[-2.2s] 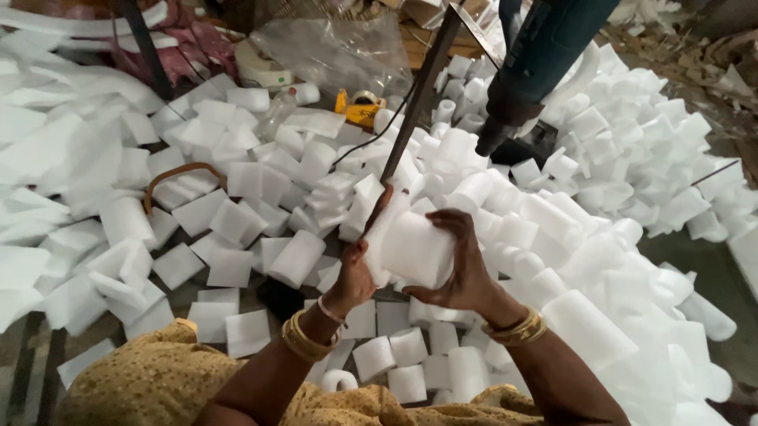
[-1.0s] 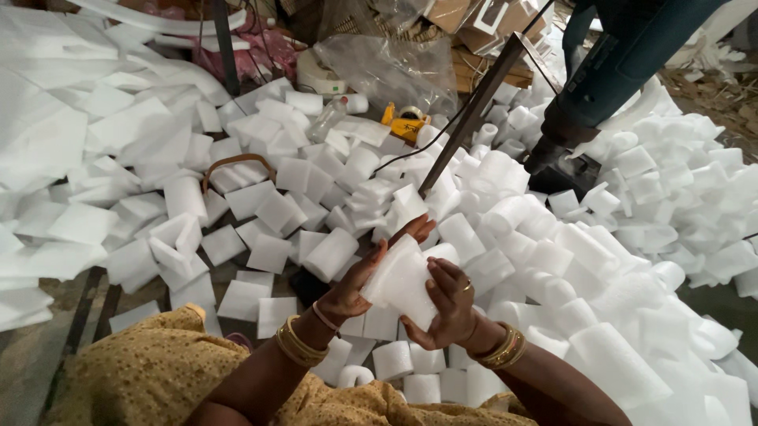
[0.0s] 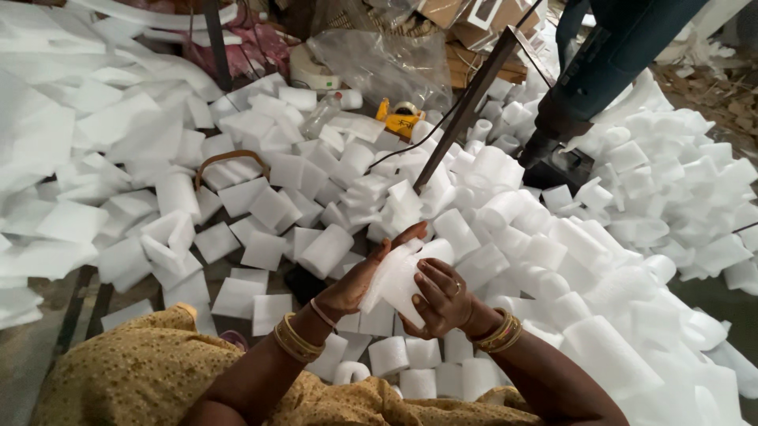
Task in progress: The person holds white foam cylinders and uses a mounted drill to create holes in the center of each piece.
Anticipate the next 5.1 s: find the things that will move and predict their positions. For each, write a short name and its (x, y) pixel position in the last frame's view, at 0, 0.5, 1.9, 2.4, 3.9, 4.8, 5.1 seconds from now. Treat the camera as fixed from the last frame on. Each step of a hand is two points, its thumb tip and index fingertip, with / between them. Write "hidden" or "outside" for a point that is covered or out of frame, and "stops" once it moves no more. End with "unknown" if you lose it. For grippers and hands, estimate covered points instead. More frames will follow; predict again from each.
white foam cylinder with square end cap: (398, 282) (382, 259) (288, 229) (306, 231) (417, 246) (514, 186) (501, 190)
left hand: (406, 269)/(423, 218) (374, 262)/(397, 207) (265, 252)/(245, 188) (245, 207)/(273, 176) (380, 206)/(396, 183) (493, 151)/(492, 148) (483, 157)/(485, 153)
right hand: (403, 309)/(412, 293) (393, 294)/(392, 290) (299, 223)/(301, 192) (314, 250)/(320, 205) (416, 266)/(437, 218) (512, 195)/(526, 178) (499, 198)/(514, 177)

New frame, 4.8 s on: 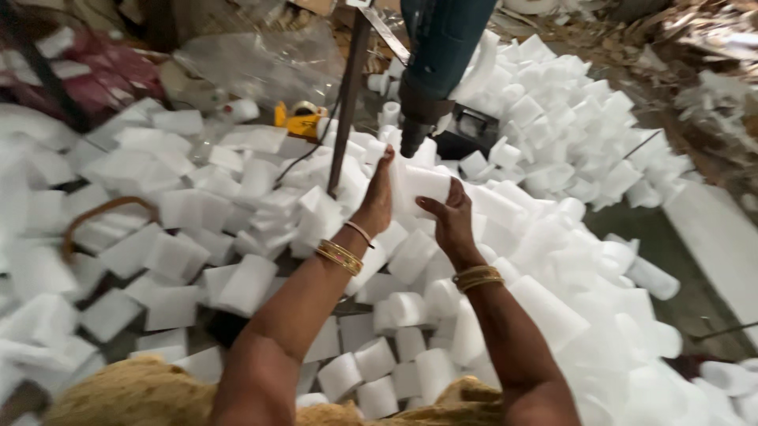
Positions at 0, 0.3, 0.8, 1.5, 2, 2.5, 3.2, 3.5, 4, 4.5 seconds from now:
white foam cylinder with square end cap: (420, 189) (406, 198) (371, 274) outside (244, 424) (251, 420) (248, 414) (254, 409) (256, 417) (256, 418)
left hand: (389, 156)/(392, 149) (378, 166)/(384, 157) (326, 233)/(346, 205) outside/(220, 320) outside/(203, 308) (163, 365)/(215, 265) (174, 352)/(217, 263) (185, 342)/(222, 262) (186, 351)/(222, 269) (191, 349)/(223, 269)
right hand: (418, 203)/(430, 179) (404, 211)/(415, 183) (358, 299)/(373, 244) (230, 382)/(230, 360) (248, 392)/(246, 368) (250, 412)/(255, 382) (247, 425)/(260, 386) (253, 425)/(272, 380) outside/(275, 389) outside/(275, 393)

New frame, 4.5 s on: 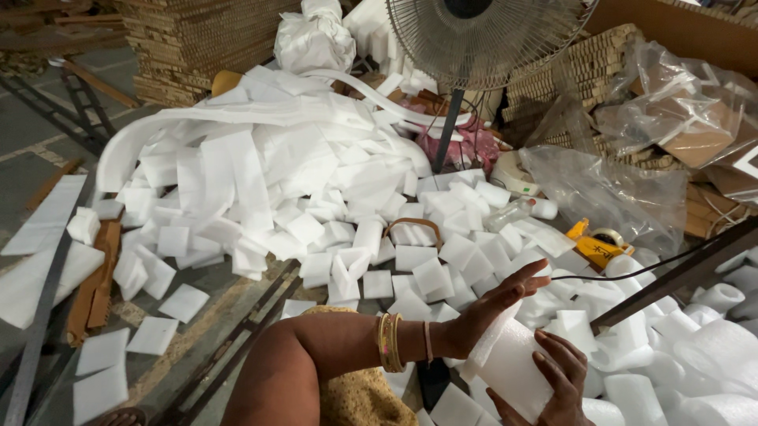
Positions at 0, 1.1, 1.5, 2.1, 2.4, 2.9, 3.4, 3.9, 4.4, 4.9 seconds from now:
white foam cylinder with square end cap: (513, 361) (508, 360) (504, 360) (497, 347) (496, 343) (492, 343) (490, 340) stops
left hand: (518, 288)/(543, 265) (511, 289)/(536, 266) (510, 289)/(535, 266) (476, 222)/(481, 229) (408, 158)/(435, 157) (398, 165)/(410, 168) (404, 169)/(412, 171) (403, 169)/(409, 171) (405, 171)/(413, 177) (414, 173)/(418, 176)
right hand: (489, 379)/(541, 353) (489, 385)/(534, 352) (487, 385)/(529, 350) (495, 382)/(507, 332) (495, 380)/(506, 330) (493, 382)/(502, 330) (490, 378)/(497, 327) stops

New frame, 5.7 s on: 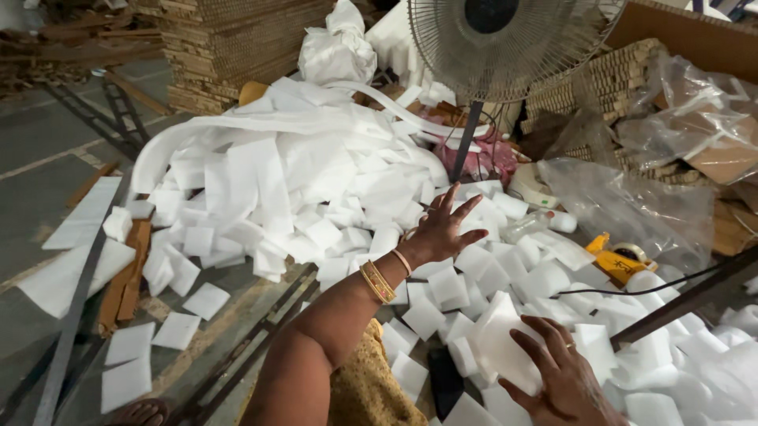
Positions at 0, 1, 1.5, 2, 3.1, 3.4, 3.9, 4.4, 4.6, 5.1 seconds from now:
white foam cylinder with square end cap: (507, 344) (548, 326) (535, 326) (533, 327) (617, 338) (578, 345) (566, 332) (561, 331) (536, 328) (543, 342)
left hand: (484, 238)/(479, 197) (493, 250)/(481, 198) (494, 241)/(495, 190) (484, 240)/(485, 186) (420, 155)/(492, 177) (485, 208)/(505, 175) (413, 182)/(369, 125) (512, 254)/(535, 249) (520, 271)/(551, 266) (538, 283)/(564, 277)
right hand: (505, 380)/(513, 329) (536, 350)/(568, 303) (523, 351)/(555, 303) (523, 352)/(552, 305) (660, 371)/(659, 317) (599, 363)/(607, 308) (570, 359)/(587, 306) (544, 363)/(586, 310) (520, 358)/(566, 310) (523, 365)/(576, 325)

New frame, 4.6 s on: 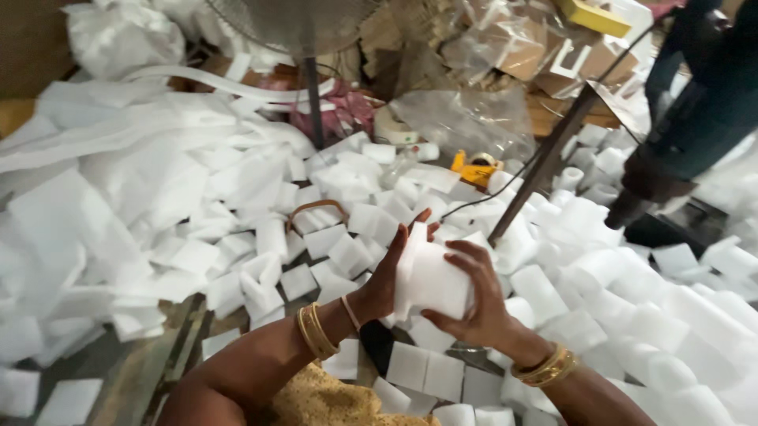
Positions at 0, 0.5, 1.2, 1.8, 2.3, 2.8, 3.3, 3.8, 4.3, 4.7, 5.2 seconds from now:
white foam cylinder with square end cap: (431, 279) (441, 289) (445, 284) (458, 348) hidden hidden hidden hidden hidden hidden hidden
hollow white foam cylinder: hidden hidden hidden (526, 360) (526, 360) (526, 360) (526, 360) (499, 322) (471, 300) (467, 329) (465, 350)
flat white foam square: (406, 366) (406, 366) (406, 366) (406, 366) (406, 366) (406, 366) (406, 366) (406, 366) (409, 345) (438, 333) (455, 312)
left hand: (401, 230)/(429, 212) (420, 236)/(442, 218) (435, 252)/(460, 233) (431, 259)/(436, 246) (418, 268)/(417, 256) (390, 275)/(390, 257) (400, 320)/(395, 315) (411, 333)/(405, 321) (410, 349)/(402, 322) (435, 334)/(435, 315) (442, 321)/(456, 305)
right hand: (426, 313)/(449, 255) (430, 318)/(461, 265) (436, 324)/(450, 295) (482, 330)/(469, 309) (639, 273)/(637, 274) (538, 356)/(527, 334) (533, 364)/(520, 352) (506, 352)/(511, 342) (476, 315)/(497, 309) (466, 346)/(490, 322) (460, 368)/(469, 317)

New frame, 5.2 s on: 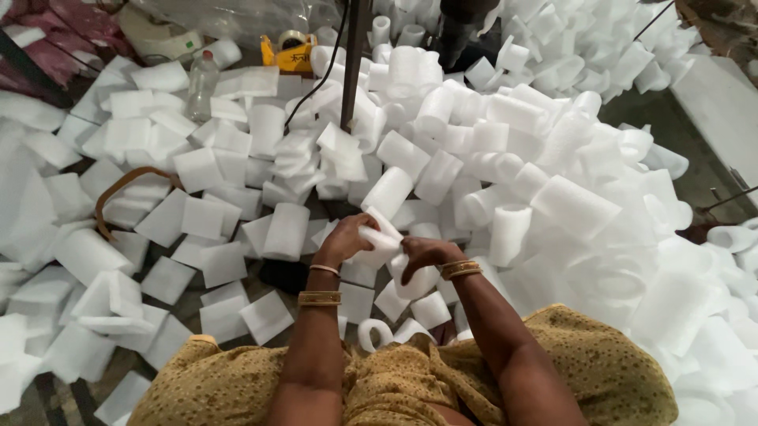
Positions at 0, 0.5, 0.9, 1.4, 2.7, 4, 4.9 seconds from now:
hollow white foam cylinder: (413, 277) (422, 276) (400, 228) (426, 202) (441, 172) (451, 93) (441, 183)
flat white foam square: (378, 239) (385, 237) (351, 208) (371, 214) (410, 193) (417, 127) (401, 192)
left hand: (369, 252)/(374, 230) (375, 240)/(380, 223) (347, 201)/(338, 190) (355, 200)/(357, 184) (372, 169)/(400, 156) (373, 109)/(411, 105) (383, 190)/(391, 147)
right hand: (404, 282)/(387, 232) (411, 279)/(393, 223) (398, 254)/(408, 221) (415, 220)/(435, 165) (424, 184)/(435, 140) (433, 120)/(447, 85) (427, 217)/(431, 171)

